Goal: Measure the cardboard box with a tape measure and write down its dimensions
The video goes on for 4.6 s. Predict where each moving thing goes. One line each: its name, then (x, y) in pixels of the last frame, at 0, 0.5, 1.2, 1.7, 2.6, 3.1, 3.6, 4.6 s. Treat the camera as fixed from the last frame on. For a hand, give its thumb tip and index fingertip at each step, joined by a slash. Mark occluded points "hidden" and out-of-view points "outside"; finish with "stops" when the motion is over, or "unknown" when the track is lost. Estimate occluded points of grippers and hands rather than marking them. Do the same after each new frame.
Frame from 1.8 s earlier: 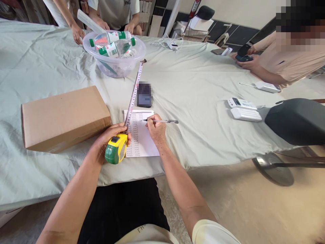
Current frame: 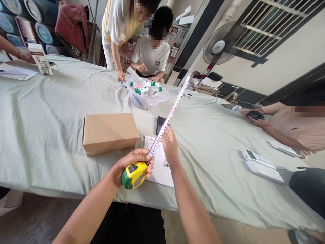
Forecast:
yellow and green tape measure: (135, 175) (112, 216) (102, 238) (108, 240) (104, 242) (102, 241) (71, 236) (35, 167)
brown cardboard box: (110, 133) (110, 133) (122, 137) (123, 138) (122, 138) (122, 137) (119, 134) (117, 136)
left hand: (153, 158)/(153, 162) (126, 176)/(125, 183) (113, 189)/(113, 193) (114, 194)/(114, 195) (108, 196)/(114, 200) (107, 196)/(112, 198) (93, 192)/(90, 204) (71, 149)/(73, 153)
right hand: (161, 132)/(163, 125) (125, 124)/(132, 112) (139, 138)/(150, 124) (139, 142)/(153, 127) (138, 142)/(152, 127) (138, 140)/(152, 126) (136, 129)/(142, 118) (139, 138)/(130, 138)

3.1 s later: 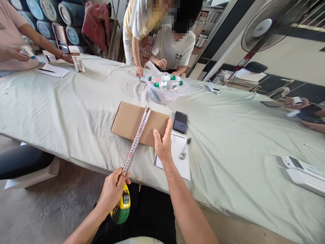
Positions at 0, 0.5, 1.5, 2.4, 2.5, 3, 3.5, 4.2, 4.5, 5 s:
yellow and green tape measure: (122, 205) (101, 193) (75, 142) (66, 167) (69, 174) (98, 187) (125, 184) (136, 183) (128, 185) (135, 170)
brown cardboard box: (141, 125) (138, 124) (137, 124) (137, 124) (137, 123) (136, 124) (138, 110) (139, 110) (138, 114) (138, 114)
left hand: (126, 173)/(130, 176) (116, 167)/(114, 175) (99, 131)/(99, 136) (95, 154)/(87, 161) (95, 160)/(87, 170) (112, 159)/(112, 162) (132, 156)/(132, 158) (133, 160)/(134, 162) (134, 156)/(132, 159) (142, 145)/(141, 148)
right hand: (156, 129)/(170, 117) (153, 119)/(160, 111) (157, 127)/(148, 127) (153, 138)/(148, 126) (153, 137)/(148, 125) (155, 127)/(151, 118) (161, 101)/(155, 103) (162, 101)/(155, 103) (160, 106)/(154, 105) (192, 137)/(183, 129)

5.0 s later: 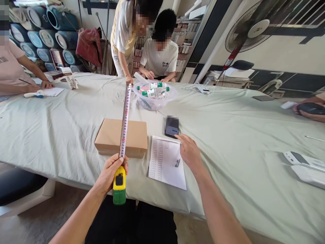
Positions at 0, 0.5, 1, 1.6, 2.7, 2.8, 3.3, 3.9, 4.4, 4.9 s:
yellow and green tape measure: (119, 186) (145, 156) (143, 158) stops
black and clear pen: (178, 160) (181, 155) (191, 145) (185, 147) (184, 148) (184, 148) (186, 149) (185, 150) (186, 151) (188, 152)
left hand: (126, 157)/(127, 161) (156, 141)/(155, 143) (154, 145)/(153, 147) stops
right hand: (182, 143)/(174, 136) (189, 152)/(183, 150) (176, 147)/(179, 147) (172, 150)/(172, 150) (172, 150)/(172, 151) (172, 150)/(172, 152) (174, 150)/(174, 152) (173, 151)/(173, 152) (174, 150)/(174, 152) (176, 150)/(176, 151)

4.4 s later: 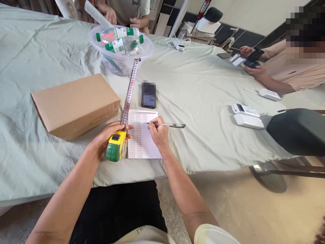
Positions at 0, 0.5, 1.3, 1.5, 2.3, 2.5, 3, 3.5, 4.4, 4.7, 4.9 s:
yellow and green tape measure: (116, 146) (116, 146) (116, 146) (116, 146) (115, 147) (114, 149) (97, 178) (41, 187) (20, 226) (45, 205) (42, 199)
black and clear pen: (166, 125) (168, 125) (167, 124) (167, 124) (157, 129) stops
brown cardboard box: (76, 107) (76, 107) (76, 107) (76, 107) (76, 107) (76, 107) (76, 107) (78, 110) (78, 126) (82, 124) (77, 123)
left hand: (128, 126)/(128, 128) (128, 127)/(128, 129) (127, 127)/(128, 129) (128, 126)/(128, 129) (126, 127)/(126, 129) (127, 129)/(126, 131) (113, 142)/(113, 149) (38, 156)/(43, 158) (14, 180)/(22, 182) (31, 170)/(41, 170) (24, 166)/(33, 167)
right hand: (151, 123)/(151, 125) (154, 123)/(153, 124) (152, 123)/(152, 125) (152, 123)/(152, 125) (167, 125)/(164, 114) (168, 122)/(168, 113) (117, 121)/(126, 95) (106, 119)/(119, 95) (125, 118)/(127, 105) (122, 112)/(121, 100) (114, 103)/(112, 91)

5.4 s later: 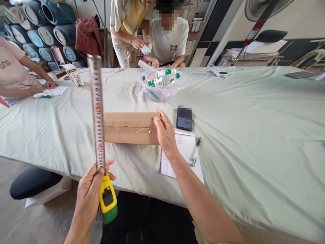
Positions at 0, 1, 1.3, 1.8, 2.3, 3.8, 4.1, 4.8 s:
yellow and green tape measure: (108, 199) (135, 234) (132, 234) (74, 200) (58, 182) (124, 194) (131, 187) (122, 197)
brown cardboard box: (131, 128) (129, 127) (129, 128) (131, 133) (132, 132) (132, 118) (131, 118) (130, 116)
left hand: (107, 166)/(109, 164) (140, 191)/(139, 199) (138, 190)/(138, 199) (98, 174)/(101, 177) (87, 157)/(97, 150) (131, 163)/(132, 156) (135, 158)/(135, 152) (129, 164)/(131, 159)
right hand: (156, 117)/(154, 110) (156, 118)/(154, 112) (157, 119)/(153, 114) (150, 114)/(148, 115) (149, 116)/(148, 115) (147, 105)/(146, 104) unknown

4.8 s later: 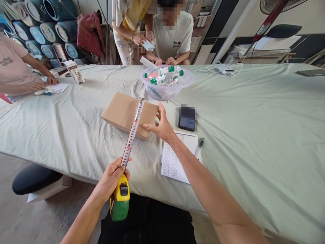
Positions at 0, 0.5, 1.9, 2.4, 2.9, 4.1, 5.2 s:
yellow and green tape measure: (120, 198) (117, 203) (157, 164) (159, 166) stops
black and clear pen: (200, 146) (200, 146) (224, 154) (205, 155) stops
brown cardboard box: (130, 115) (124, 120) (123, 116) stops
left hand: (129, 165)/(131, 159) (124, 170)/(126, 163) (171, 152)/(176, 148) (170, 152)/(173, 150) (169, 152)/(173, 149) (170, 153)/(171, 151) (171, 153)/(170, 152)
right hand: (143, 125)/(158, 102) (139, 129)/(150, 102) (214, 149)/(212, 148) (192, 149)/(190, 148) (191, 149)/(189, 149) (191, 149)/(189, 151) (193, 148)/(192, 151)

